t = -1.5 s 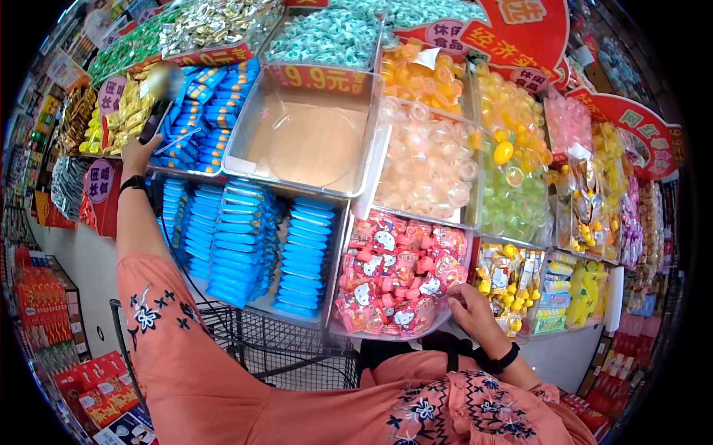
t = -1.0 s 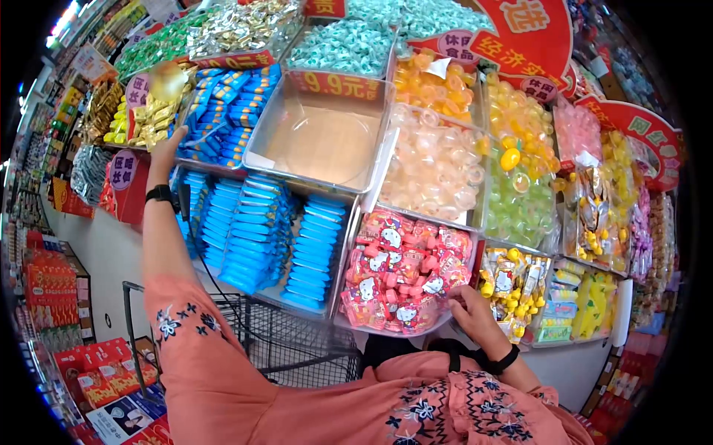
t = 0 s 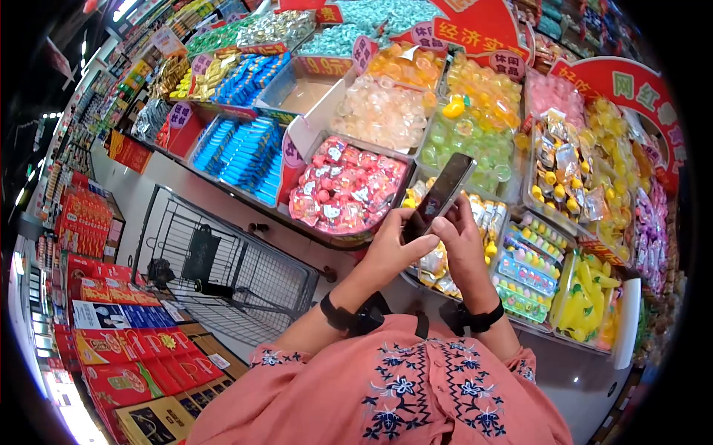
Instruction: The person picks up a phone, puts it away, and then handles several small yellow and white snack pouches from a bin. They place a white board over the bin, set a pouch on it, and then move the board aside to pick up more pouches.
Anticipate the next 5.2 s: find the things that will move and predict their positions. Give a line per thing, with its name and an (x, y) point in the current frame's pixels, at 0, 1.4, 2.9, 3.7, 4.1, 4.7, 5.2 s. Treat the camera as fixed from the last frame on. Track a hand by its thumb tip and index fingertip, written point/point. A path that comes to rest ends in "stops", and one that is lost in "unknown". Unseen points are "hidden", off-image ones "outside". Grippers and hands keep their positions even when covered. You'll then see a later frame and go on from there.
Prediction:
black smartphone: (439, 197) (338, 202) (373, 189) (382, 187) (329, 156) (333, 165) (335, 164)
left hand: (433, 238)/(418, 218) (334, 245)/(323, 220) (338, 210)/(357, 207) (355, 207)/(371, 203) (309, 168)/(319, 169) (312, 171)/(316, 175) (293, 228)/(284, 222)
right hand: (437, 220)/(443, 190) (329, 209)/(328, 193) (396, 184)/(364, 176) (411, 184)/(384, 180) (467, 208)/(442, 202) (507, 252)/(486, 243) (493, 254)/(479, 251)

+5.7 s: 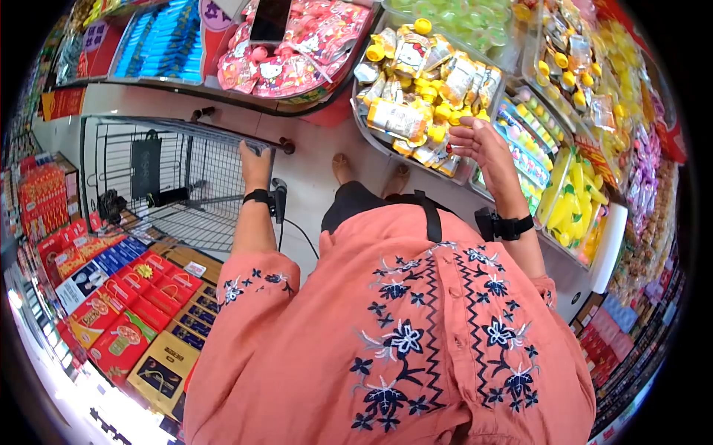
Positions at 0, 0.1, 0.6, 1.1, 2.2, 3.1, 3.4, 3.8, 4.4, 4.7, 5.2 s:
gray wire shopping cart: (178, 180) (179, 181) (199, 180) (212, 173) stops
pair of yellow and white pouches: (399, 120) (399, 120) (399, 120) (399, 120) (407, 120) (430, 129) (442, 135) (432, 132) (363, 127) (325, 141) (302, 160)
left hand: (268, 149)/(242, 141) (270, 152)/(244, 142) (303, 157)/(281, 139) (325, 149)/(311, 126) (388, 132)/(379, 91) (439, 133)/(421, 109) (445, 152)/(442, 121) (442, 146)/(424, 120) (358, 120)/(361, 108) (311, 140)/(318, 126) (283, 158)/(299, 148)
right hand: (479, 121)/(461, 121) (475, 124)/(457, 123) (478, 134)/(462, 130) (480, 142)/(464, 140) (440, 122)/(439, 124) (451, 140)/(455, 132) (455, 144)/(450, 137) (453, 141)/(446, 141) (419, 116)/(404, 108) (366, 135)/(358, 119) (335, 161)/(328, 138)

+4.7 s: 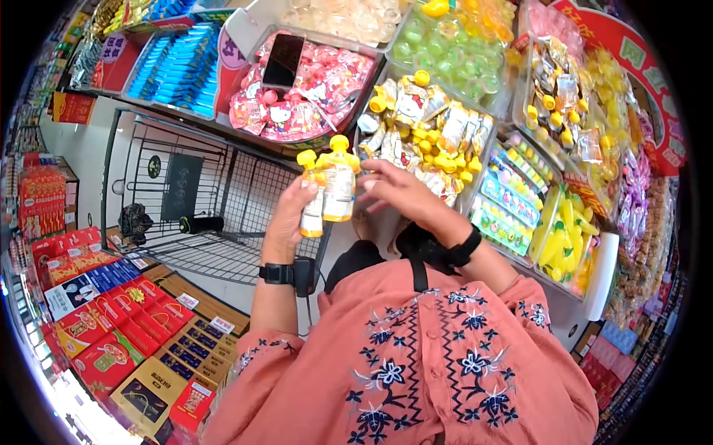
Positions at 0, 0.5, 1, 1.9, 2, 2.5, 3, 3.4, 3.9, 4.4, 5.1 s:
pair of yellow and white pouches: (329, 187) (305, 203) (296, 212) hidden hidden hidden hidden hidden hidden hidden hidden
bunch of yellow and white pouches: hidden hidden hidden (432, 110) (432, 110) (431, 109) (442, 123) (441, 125) (442, 123) (443, 123) (451, 128)
left hand: (316, 186)/(322, 172) (287, 201)/(303, 191) (292, 206)/(294, 206) (406, 120)/(379, 87) (431, 106)/(409, 75) (440, 110)/(413, 81) (451, 113)/(427, 80) (453, 111)/(434, 93) (450, 109)/(432, 94) (449, 111)/(435, 97) (468, 124)/(438, 96)
right hand: (367, 183)/(360, 168) (338, 207)/(331, 184) (368, 207)/(365, 200) (474, 149)/(470, 145) (465, 151)/(463, 148) (458, 153)/(457, 147) (459, 157)/(460, 147) (459, 149)/(450, 151) (471, 139)/(453, 145) stops

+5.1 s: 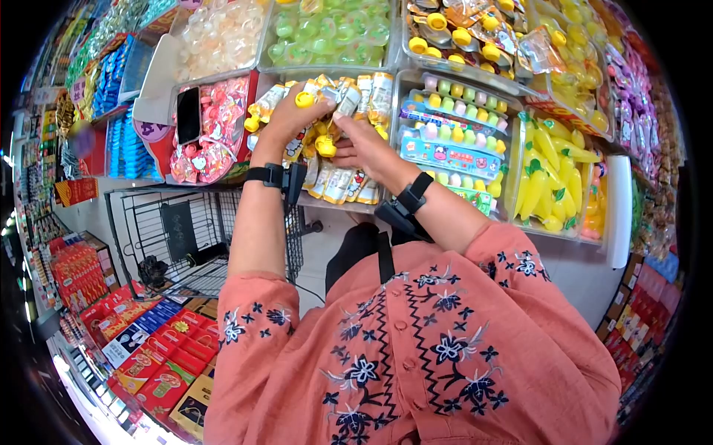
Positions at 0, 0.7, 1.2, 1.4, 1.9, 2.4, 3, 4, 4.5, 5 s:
bunch of yellow and white pouches: (323, 113) (330, 111) (301, 99) (295, 102) (184, 228) (221, 244) (258, 226) stops
left hand: (332, 103)/(308, 85) (335, 106)/(308, 89) (296, 96)/(282, 77) (283, 110)/(268, 89) (176, 234)/(163, 221) (208, 240)/(213, 234) (252, 230)/(261, 226) (321, 161)/(293, 131) (335, 142)/(315, 131) (338, 139)/(314, 125)
right hand: (338, 116)/(331, 129) (348, 117)/(341, 120) (317, 107)/(309, 112) (305, 118)/(303, 121) (191, 230)/(190, 227) (220, 239)/(224, 243) (255, 231)/(267, 231) (336, 137)/(338, 126) (375, 115)/(382, 100) (368, 135)/(373, 118)

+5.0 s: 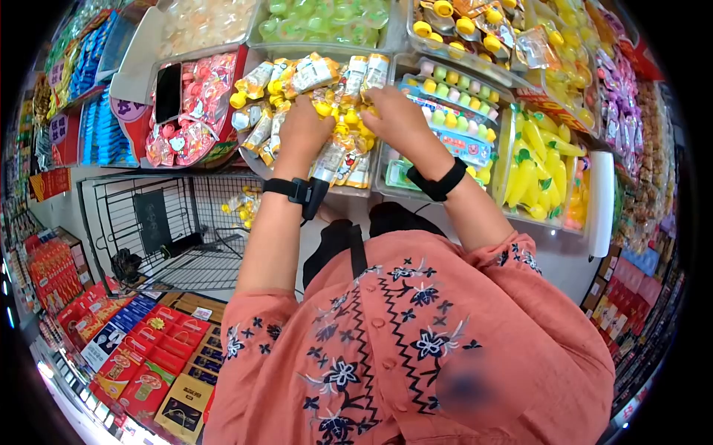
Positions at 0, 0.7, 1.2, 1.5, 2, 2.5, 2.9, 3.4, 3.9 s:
yellow-capped white snack pouch: (321, 113) (332, 115) (299, 114) (232, 180) (229, 226) (247, 226) hidden hidden hidden
yellow-capped white snack pouch: (374, 80) (375, 80) (374, 81) (366, 95) (236, 213) (243, 216) hidden hidden hidden
left hand: (330, 118)/(305, 103) (344, 120)/(333, 101) (312, 110)/(307, 101) (228, 160)/(228, 146) (223, 222)/(224, 220) (250, 226)/(244, 223) (221, 176)/(206, 166) (260, 110)/(232, 84) (248, 110)/(248, 92)
right hand: (365, 114)/(371, 98) (360, 123)/(360, 105) (366, 122)/(357, 107) (355, 108)/(358, 96) (234, 224)/(236, 214) (253, 228)/(255, 223) (262, 185)/(264, 187) (283, 147)/(289, 145) (284, 146)/(287, 149)

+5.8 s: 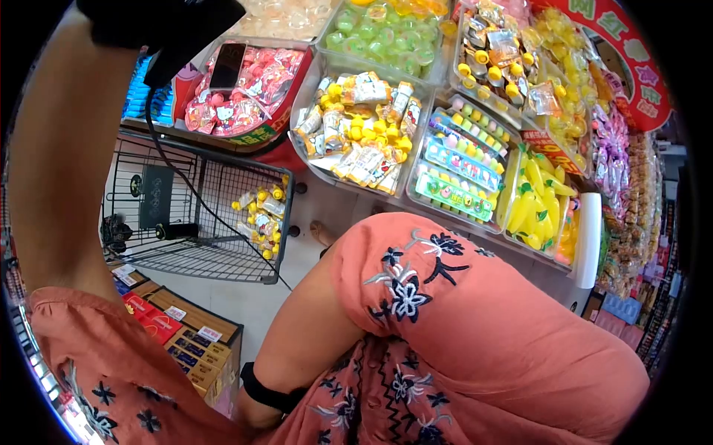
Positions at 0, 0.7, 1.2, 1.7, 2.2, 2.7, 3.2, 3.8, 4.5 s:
yellow-capped white snack pouch: hidden (333, 133) (333, 133) (332, 135) (324, 125) (320, 121) (270, 142) (220, 341) (258, 228)
yellow-capped white snack pouch: hidden hidden hidden hidden hidden (322, 103) (321, 109) (319, 109) (261, 192)

